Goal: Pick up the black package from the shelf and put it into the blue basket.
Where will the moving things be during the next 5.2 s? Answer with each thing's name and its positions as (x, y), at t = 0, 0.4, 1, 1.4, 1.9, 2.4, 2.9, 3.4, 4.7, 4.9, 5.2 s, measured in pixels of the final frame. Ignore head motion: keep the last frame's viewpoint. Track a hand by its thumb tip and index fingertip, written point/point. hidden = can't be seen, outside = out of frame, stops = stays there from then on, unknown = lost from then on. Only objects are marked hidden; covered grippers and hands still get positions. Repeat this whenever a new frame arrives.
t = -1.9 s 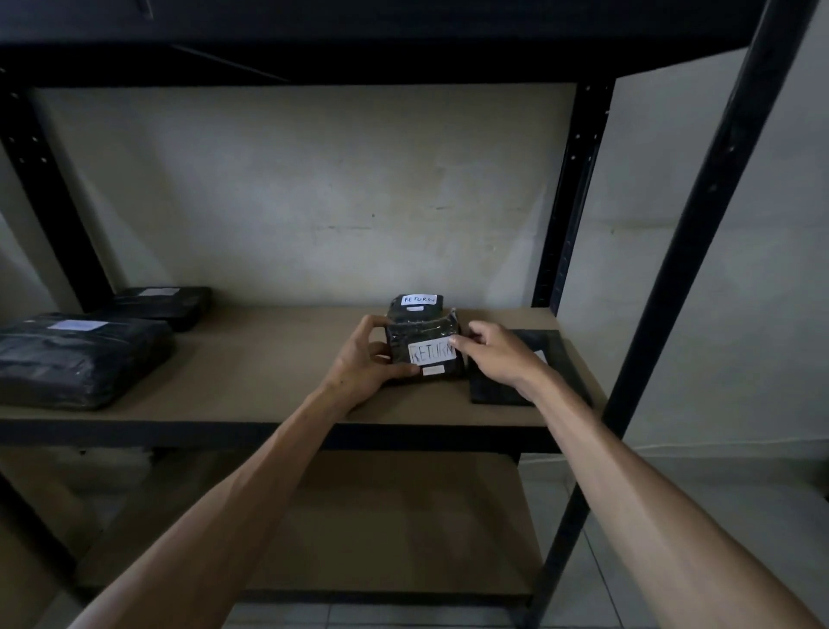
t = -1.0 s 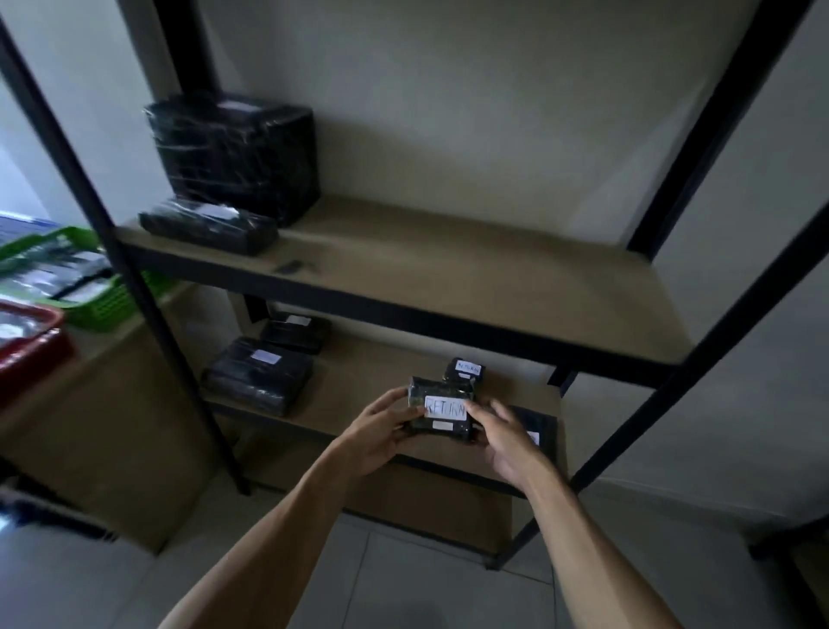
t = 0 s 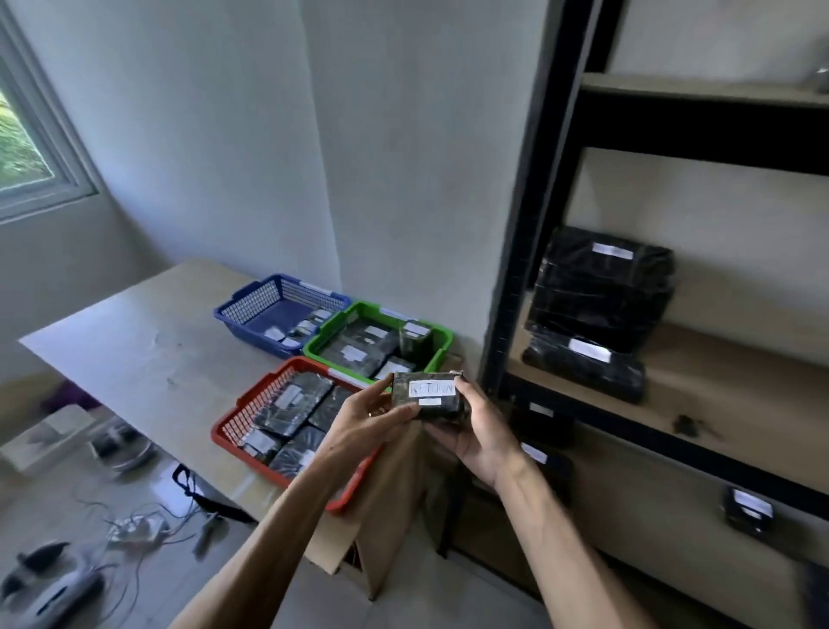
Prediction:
black wrapped package with RETURN label: (427, 396) (317, 316) (267, 283) (284, 312) (284, 318) stops
small black package with RETURN label: (749, 511) (749, 511) (749, 511) (749, 511) (749, 511) (749, 511) (749, 511) (749, 511) (749, 511) (751, 513) (773, 522)
left hand: (418, 412)/(403, 378) (316, 339)/(305, 311) (260, 297)/(271, 278) (276, 320)/(294, 304) (278, 316)/(293, 311) (283, 295)/(292, 297) (336, 341)/(356, 334) (512, 480)/(528, 477) (747, 521)/(730, 527) (735, 509)/(717, 509) (756, 529)/(749, 518)
right hand: (453, 380)/(440, 379) (336, 306)/(333, 305) (289, 292)/(288, 295) (295, 329)/(304, 320) (296, 328)/(305, 317) (299, 304)/(307, 299) (358, 350)/(377, 341) (554, 486)/(579, 474) (790, 537)/(791, 542) (775, 522)/(779, 525) (778, 533)/(779, 523)

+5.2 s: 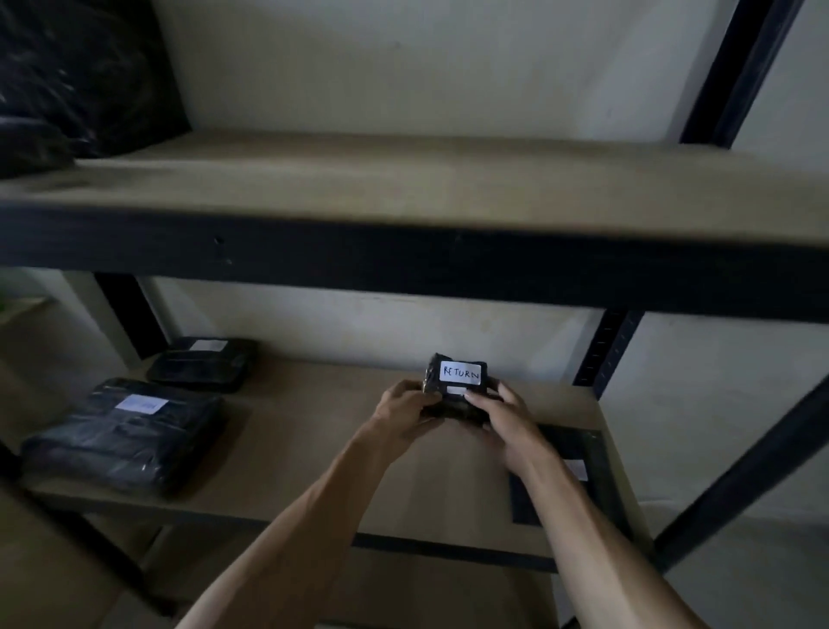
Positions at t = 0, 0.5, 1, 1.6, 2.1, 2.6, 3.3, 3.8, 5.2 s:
small black package with RETURN label: (457, 386) (453, 416) (218, 426) hidden outside outside outside outside outside
left hand: (439, 401)/(434, 392) (453, 431)/(442, 405) (132, 463)/(228, 385) unknown
right hand: (462, 397)/(469, 386) (467, 437)/(473, 397) (270, 450)/(321, 371) unknown

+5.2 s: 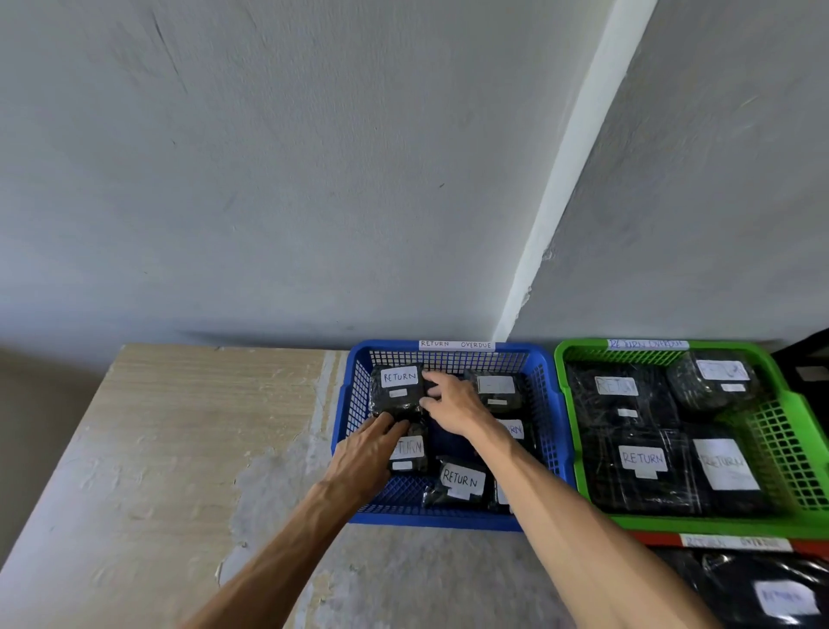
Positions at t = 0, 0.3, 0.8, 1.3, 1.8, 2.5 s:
small shiny black labelled packet: (513, 434) (496, 434) (486, 432) (490, 435) (489, 434) (480, 433)
grey-black labelled packet: (496, 390) (496, 390) (496, 390) (496, 390) (492, 390) (476, 391)
left hand: (385, 466)/(404, 418) (457, 481)/(467, 432) (455, 493)/(457, 446) (469, 471)/(490, 433) (476, 452)/(484, 419) (461, 452)/(476, 414)
right hand: (422, 399)/(426, 368) (503, 416)/(498, 405) (493, 441)/(486, 415) (496, 465)/(509, 411) (518, 413)/(508, 395) (496, 479)/(520, 428)

